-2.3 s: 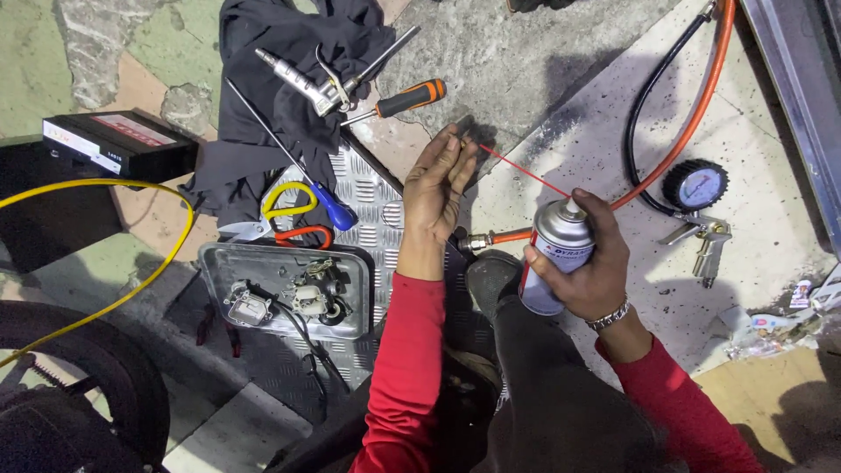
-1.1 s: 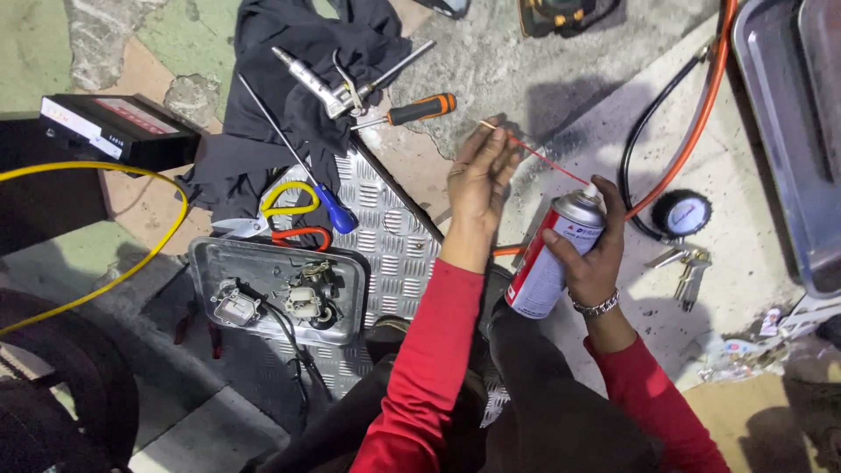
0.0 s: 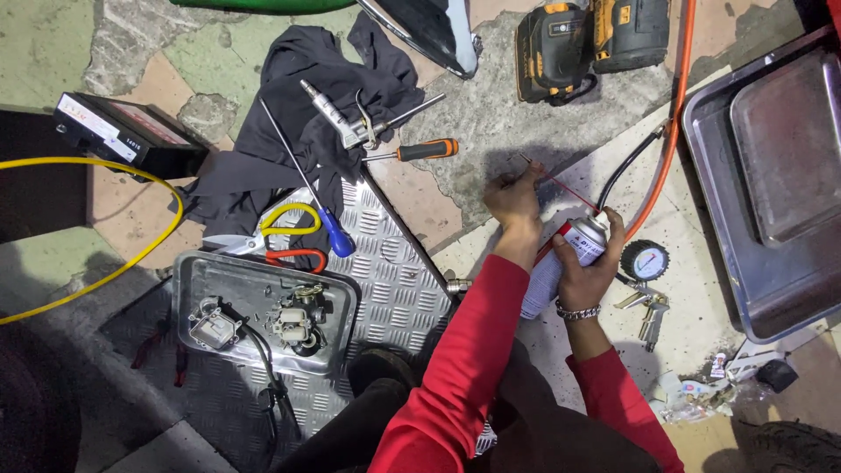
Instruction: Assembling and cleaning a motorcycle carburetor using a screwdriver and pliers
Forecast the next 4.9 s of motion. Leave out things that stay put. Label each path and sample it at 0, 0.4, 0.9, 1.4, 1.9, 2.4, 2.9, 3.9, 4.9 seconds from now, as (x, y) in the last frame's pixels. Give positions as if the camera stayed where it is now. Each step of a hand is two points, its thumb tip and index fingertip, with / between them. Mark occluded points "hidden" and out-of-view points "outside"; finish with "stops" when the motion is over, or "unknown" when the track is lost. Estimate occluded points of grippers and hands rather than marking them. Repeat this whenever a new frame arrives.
small brass carburetor jet: (530, 162) (527, 160) (530, 163) (530, 162) (529, 172) (528, 171) (522, 165) (516, 152) (475, 170)
left hand: (535, 161)/(515, 176) (534, 161)/(514, 176) (538, 165)/(517, 179) (538, 166)/(519, 155) (521, 160)/(509, 163) (522, 163)/(510, 164) (532, 165)/(509, 160) (523, 151)/(506, 147) (491, 182)/(482, 163)
right hand: (556, 236)/(611, 209) (553, 237)/(608, 210) (558, 238)/(616, 210) (556, 247)/(614, 219) (550, 251)/(607, 216) (547, 247)/(601, 213) (548, 242)/(604, 209) (551, 230)/(609, 196) (565, 107)/(658, 40)

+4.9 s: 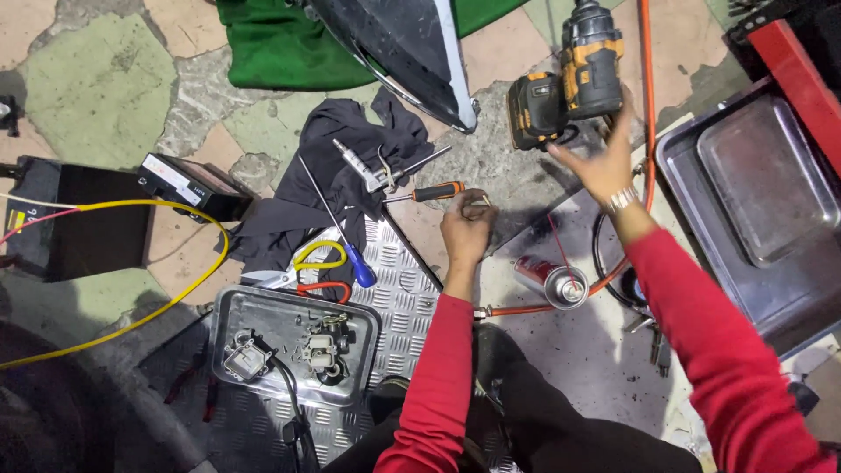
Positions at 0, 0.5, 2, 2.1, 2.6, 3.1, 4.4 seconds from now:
small brass carburetor jet: (481, 202) (469, 207) hidden hidden hidden hidden (427, 155)
silver air blow gun: (376, 179) (376, 179) (364, 166) (364, 166) (431, 157) (481, 215) (452, 224)
orange air hose: (650, 171) (650, 171) (699, 153) (706, 160) (698, 157) (712, 154) (696, 156)
left hand: (495, 211)/(486, 196) (484, 212)/(474, 201) (407, 176)/(408, 170) (407, 178)/(408, 176) (391, 121)/(387, 116) (455, 139)/(451, 149) (426, 170)/(435, 160)
right hand: (551, 146)/(617, 92) (575, 161)/(632, 122) (561, 209)/(553, 172) (561, 207)/(555, 176) (525, 208)/(515, 180) (517, 242)/(505, 181) (535, 251)/(531, 228)

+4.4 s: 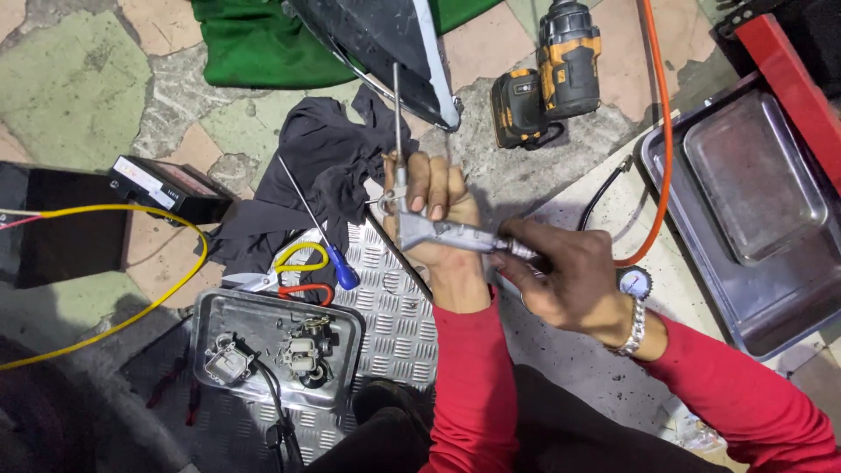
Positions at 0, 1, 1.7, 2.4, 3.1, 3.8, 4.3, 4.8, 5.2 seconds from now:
small brass carburetor jet: (386, 158) (374, 160) (437, 148) (453, 148) (453, 148) (457, 153) (455, 158) (452, 158) (425, 170)
silver air blow gun: (418, 229) (410, 235) (497, 215) (530, 237) (528, 233) (529, 229) (523, 230) (522, 229) (493, 221)
orange air hose: (666, 158) (615, 169) (595, 147) (605, 154) (601, 153) (600, 154) (599, 157) (598, 152) (607, 170)
left hand: (388, 173)/(393, 163) (378, 177)/(378, 159) (444, 158)/(446, 154) (446, 150)/(455, 144) (447, 149)/(457, 141) (455, 159)/(453, 147) (452, 158)/(455, 152) (458, 164)/(456, 160) (419, 176)/(420, 168)
right hand: (499, 257)/(495, 234) (480, 274)/(479, 235) (521, 243)/(516, 198) (538, 258)/(537, 230) (533, 252)/(533, 230) (533, 247)/(537, 232) (529, 248)/(536, 236) (529, 250)/(534, 234) (506, 245)/(501, 205)

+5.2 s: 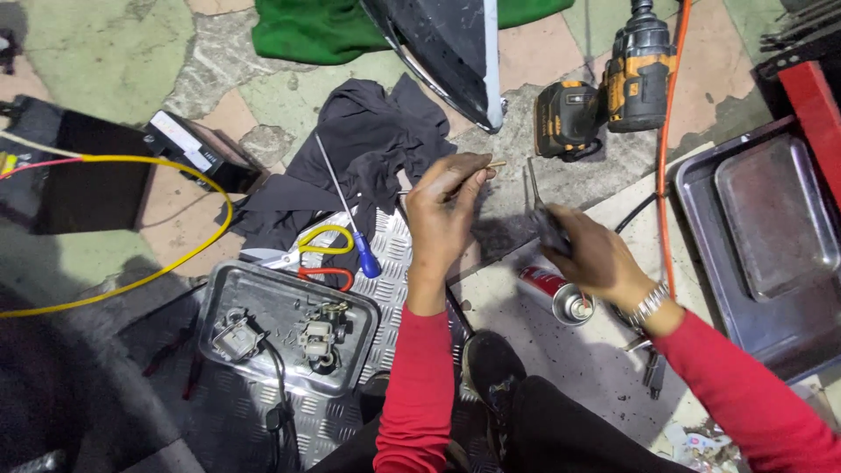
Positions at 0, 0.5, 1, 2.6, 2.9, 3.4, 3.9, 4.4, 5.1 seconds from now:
small brass carburetor jet: (495, 166) (423, 232) hidden hidden hidden hidden hidden hidden (366, 365)
silver air blow gun: (545, 226) (500, 219) hidden (493, 218) stops
orange air hose: (660, 191) (663, 159) (655, 305) stops
metal carburetor body: (321, 334) (321, 334) (321, 334) (321, 334) (321, 334) (326, 333) (313, 340) (324, 363) (383, 356)
left hand: (488, 171)/(492, 163) (397, 244)/(391, 238) unknown
right hand: (546, 253)/(545, 212) (517, 210)/(521, 181) (404, 386)/(382, 313) (375, 362)/(374, 326) (346, 367)/(328, 303) (338, 356)/(313, 311) (324, 361)/(306, 315) (340, 384)/(322, 333) (388, 380)/(371, 326)

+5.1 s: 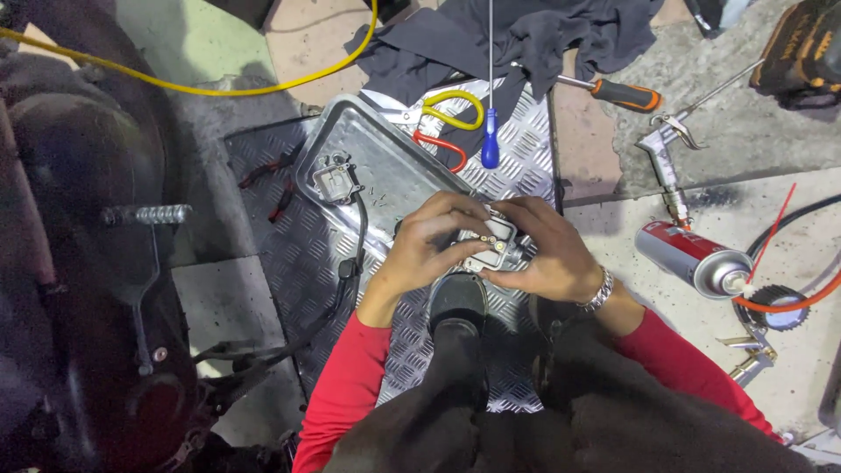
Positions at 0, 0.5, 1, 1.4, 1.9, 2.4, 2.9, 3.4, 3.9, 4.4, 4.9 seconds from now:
metal carburetor body: (490, 243) (496, 241) (496, 238) (495, 241) (497, 237) (496, 243) (487, 238) (462, 229) (431, 215) (424, 209) (422, 212)
red and black pliers: (276, 179) (276, 179) (276, 179) (276, 179) (276, 179) (276, 179) (276, 179) (277, 178) (246, 189) (404, 164) (507, 174)
left hand: (490, 246)/(490, 230) (504, 245)/(499, 221) (499, 247)/(503, 210) (500, 249)/(498, 229) (502, 247)/(510, 206) (498, 242)/(503, 233) (494, 241)/(489, 221) (294, 202)/(265, 186) (261, 201)/(251, 209) (401, 184)/(413, 192) (451, 239)/(394, 205)
right hand: (486, 268)/(493, 208) (491, 271)/(501, 206) (495, 273)/(501, 205) (492, 274)/(499, 208) (495, 273)/(502, 206) (495, 273)/(500, 207) (490, 270)/(492, 205) (471, 262)/(470, 196) (437, 241)/(424, 192) (429, 241)/(419, 173) (497, 191)/(495, 189)

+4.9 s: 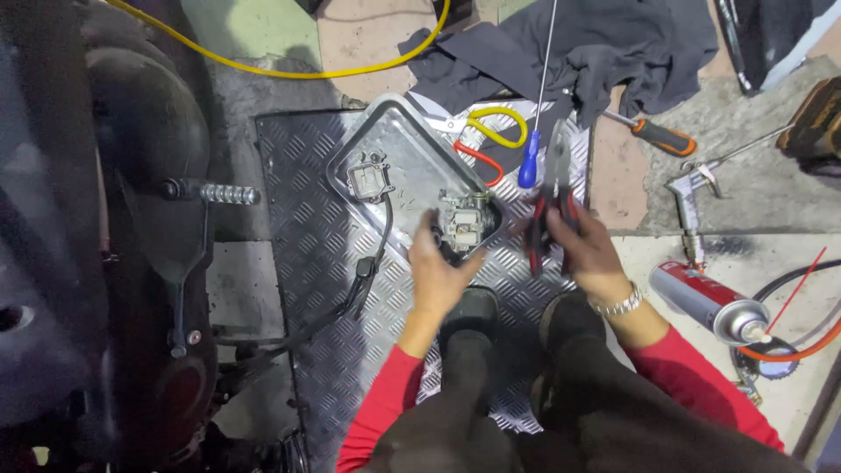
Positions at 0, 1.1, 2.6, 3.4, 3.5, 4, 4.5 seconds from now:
metal carburetor body: (464, 222) (484, 240) (499, 252) (487, 237) (480, 236) (508, 239) (534, 247)
red and black pliers: (553, 197) (508, 273) (507, 282) (541, 289) (560, 266) (542, 227) hidden
left hand: (482, 252)/(430, 211) (506, 265)/(470, 199) (517, 288)/(517, 218) (511, 257)/(491, 201) (502, 252)/(479, 202) (531, 256)/(501, 203) (554, 276)/(517, 202)
right hand: (542, 212)/(536, 210) (544, 307)/(535, 322) (534, 351)/(530, 348) (564, 337)/(556, 316) (573, 297)/(571, 282) (554, 252)/(579, 219) (579, 233)/(545, 229)

